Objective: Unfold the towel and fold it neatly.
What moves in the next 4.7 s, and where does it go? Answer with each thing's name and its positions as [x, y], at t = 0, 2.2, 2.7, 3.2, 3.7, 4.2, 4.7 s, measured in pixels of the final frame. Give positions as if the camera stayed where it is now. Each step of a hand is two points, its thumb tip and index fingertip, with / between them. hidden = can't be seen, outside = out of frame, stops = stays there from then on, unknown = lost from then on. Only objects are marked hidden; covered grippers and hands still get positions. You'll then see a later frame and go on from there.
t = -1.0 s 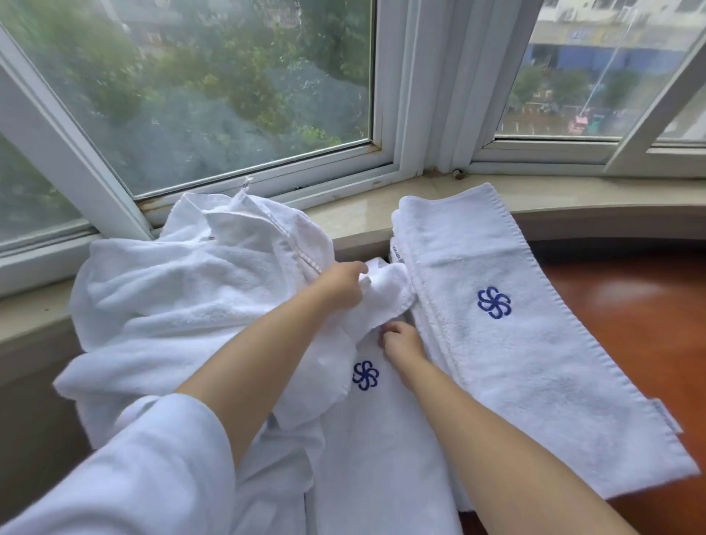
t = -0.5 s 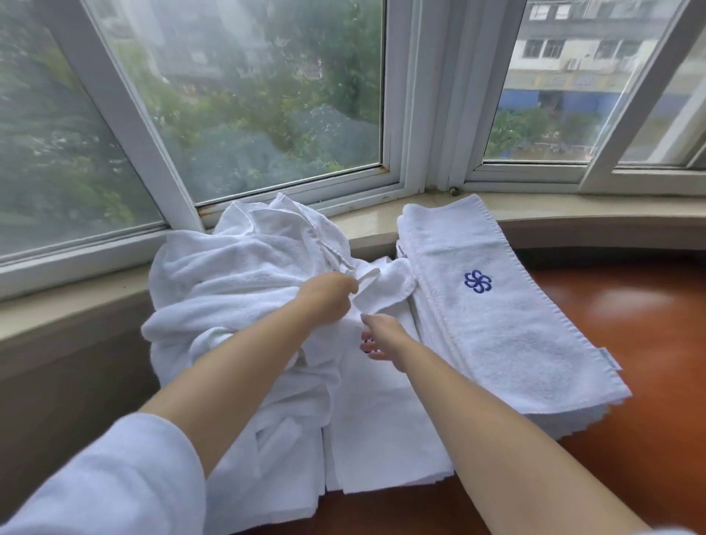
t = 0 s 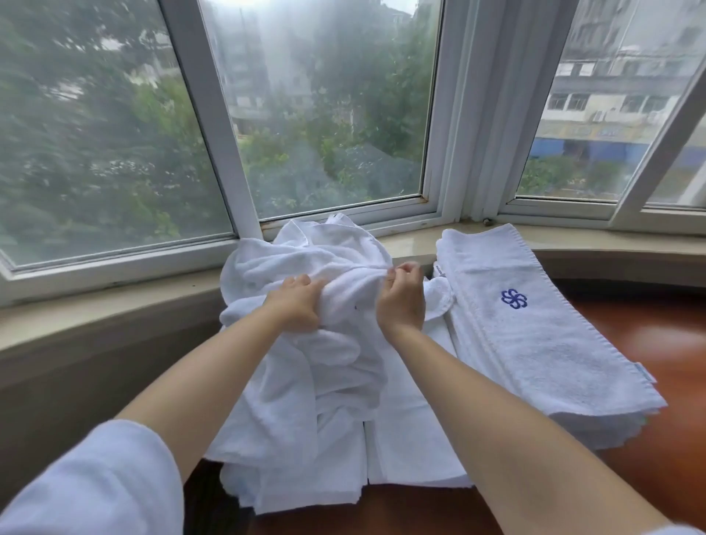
white towel with red flower logo: [336, 309] [681, 262] [660, 358] [642, 353] [672, 359] [692, 360] [687, 404]
left hand: [319, 317]/[325, 285] outside [681, 334]/[686, 343] [657, 366]/[639, 349] outside outside [697, 496]/[683, 473]

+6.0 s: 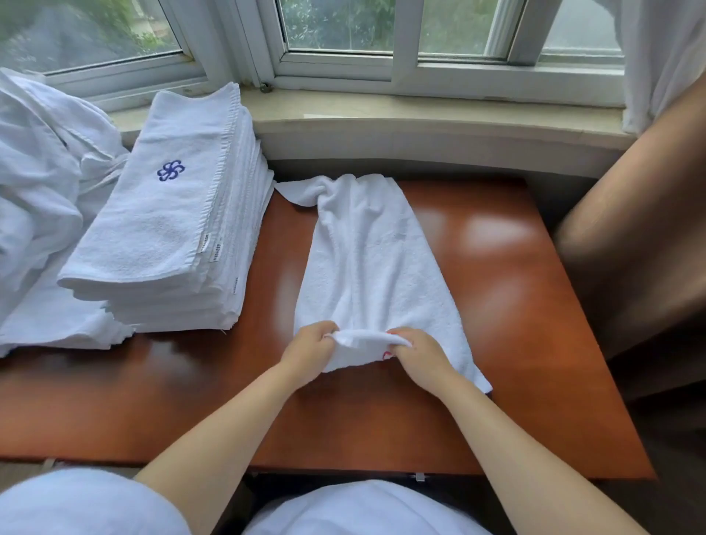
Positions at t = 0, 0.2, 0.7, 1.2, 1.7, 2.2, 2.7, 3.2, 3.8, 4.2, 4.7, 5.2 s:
white towel with red flower logo: [370, 270] [366, 273] [366, 275] [357, 315] [357, 311] [358, 292] [369, 295] [361, 277] [359, 267] [366, 277] [361, 308] [362, 321]
left hand: [329, 342]/[340, 347] [342, 325]/[330, 336] [359, 347]/[325, 345] [338, 370]/[335, 366] [310, 287]/[308, 290] [353, 268]/[341, 247] [350, 269]/[344, 243] [358, 226]/[364, 213] [379, 219]/[370, 197] [355, 235]/[355, 222] [345, 341]/[339, 316] [338, 443]/[331, 415]
right hand: [392, 345]/[387, 356] [388, 332]/[393, 348] [382, 337]/[390, 347] [392, 332]/[395, 321] [416, 276]/[421, 269] [393, 239]/[386, 243] [444, 241]/[453, 221] [421, 200]/[432, 198] [426, 189]/[424, 175] [394, 228]/[395, 214] [399, 312]/[404, 287] [383, 407]/[385, 374]

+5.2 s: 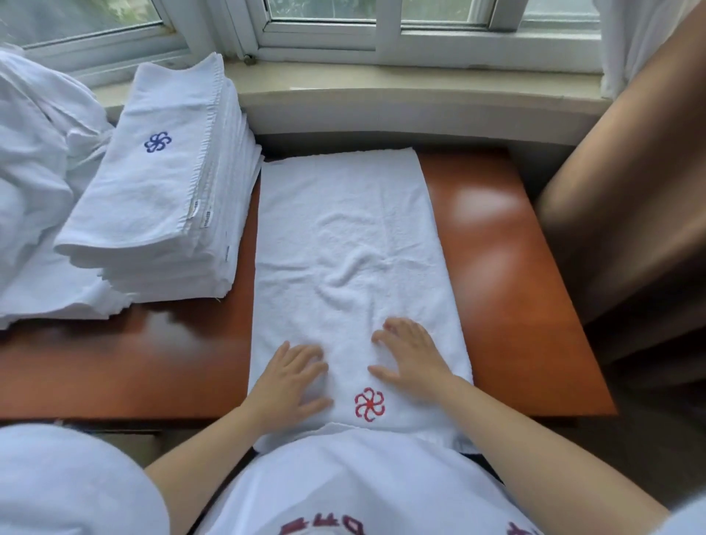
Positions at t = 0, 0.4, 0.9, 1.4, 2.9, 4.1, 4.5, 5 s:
white towel with red flower logo: [351, 287] [355, 281] [351, 277] [354, 280] [349, 277] [353, 248] [368, 245] [366, 250]
left hand: [330, 397]/[323, 374] [322, 348]/[330, 335] [306, 422]/[326, 375] [291, 353]/[298, 349] [264, 233]/[259, 238] [278, 200]/[264, 197] [298, 177]/[293, 182] [296, 190]/[287, 194]
right hand: [371, 364]/[373, 336] [387, 321]/[386, 315] [362, 359]/[363, 322] [380, 416]/[355, 367] [406, 217]/[430, 220] [398, 174]/[401, 176] [438, 169]/[440, 168] [445, 174]/[446, 182]

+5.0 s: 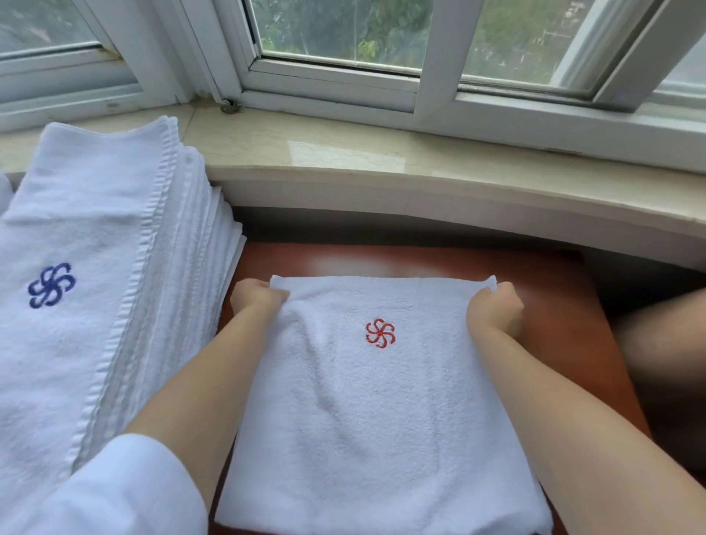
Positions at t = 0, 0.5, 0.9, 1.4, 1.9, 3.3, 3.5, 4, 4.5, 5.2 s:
white towel with red flower logo: [381, 397] [383, 400] [384, 400] [381, 417] [382, 420] [386, 407] [386, 409] [393, 329] [387, 429] [386, 404]
left hand: [286, 293]/[274, 292] [287, 314]/[263, 291] [329, 443]/[318, 400] [358, 532]/[334, 473] [257, 492]/[225, 478] [258, 381]/[250, 376] [255, 376]/[251, 370] [231, 275]/[234, 291] [256, 453]/[248, 463] [268, 387]/[254, 373]
right hand: [496, 290]/[494, 296] [476, 309]/[501, 300] [452, 420]/[462, 386] [529, 522]/[554, 506] [518, 497]/[530, 499] [504, 377]/[508, 377] [510, 384]/[511, 377] [564, 287]/[558, 296] [536, 456]/[538, 445] [514, 403]/[535, 403]

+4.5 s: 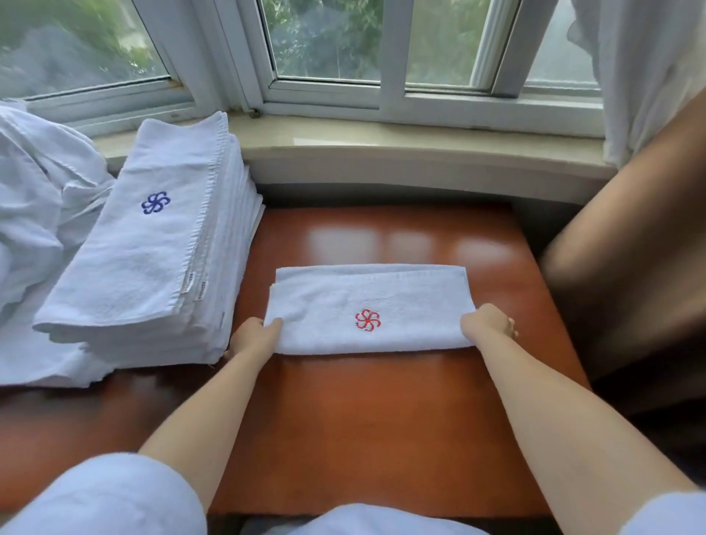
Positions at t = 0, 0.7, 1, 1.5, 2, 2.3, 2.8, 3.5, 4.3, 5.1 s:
white towel with red flower logo: [370, 309] [371, 304] [366, 301] [304, 253] [8, 186] outside [15, 278] [49, 281] [69, 290] [82, 282]
loose white towel with stitched hem: [83, 182] [83, 182] [83, 182] [83, 182] [83, 182] [83, 182] [83, 182] [83, 182] [106, 184] [84, 157]
left hand: [279, 323]/[273, 337] [286, 294]/[275, 290] [304, 282]/[297, 285] [233, 215]/[235, 219] outside outside [10, 368]/[24, 354] outside/[1, 295] [120, 209]/[119, 205] [89, 163]/[91, 128]
right hand: [474, 321]/[478, 321] [460, 294]/[477, 298] [449, 286]/[454, 292] [398, 203]/[399, 208] [154, 91]/[171, 89] outside/[19, 82] [40, 169]/[53, 166] [98, 192]/[102, 186] [104, 224]/[101, 229] [106, 206]/[111, 201]

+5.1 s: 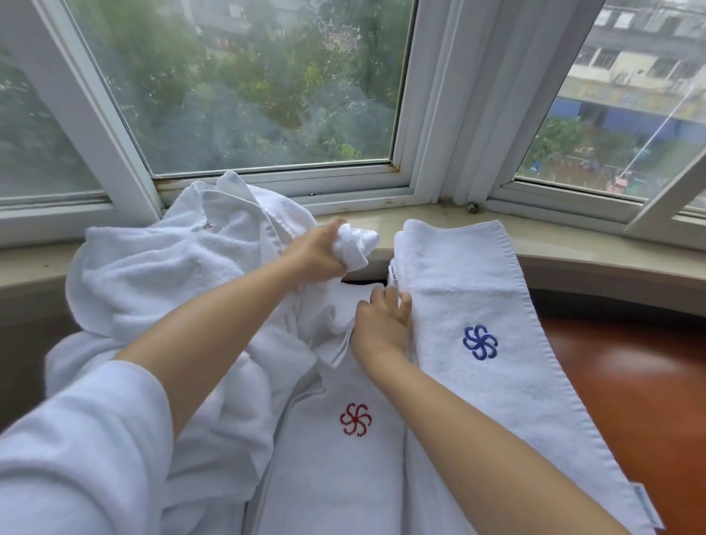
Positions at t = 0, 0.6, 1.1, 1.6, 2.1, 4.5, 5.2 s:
white towel with red flower logo: [347, 425] [341, 390] [333, 445] stops
crumpled white terry towel: [210, 414] [210, 414] [210, 414] [210, 414] [210, 414] [670, 344] outside
loose white towel with stitched hem: [314, 248] [299, 233] [303, 243] [331, 286] stops
left hand: [344, 264]/[346, 222] [334, 259]/[337, 226] [335, 263]/[338, 232] [339, 394]/[354, 375] [297, 433]/[318, 413] [624, 225]/[628, 194] outside
right hand: [365, 319]/[360, 310] [337, 290]/[361, 264] [313, 352]/[344, 316] [338, 449]/[359, 416] [375, 501]/[376, 466] [657, 370]/[675, 364] outside

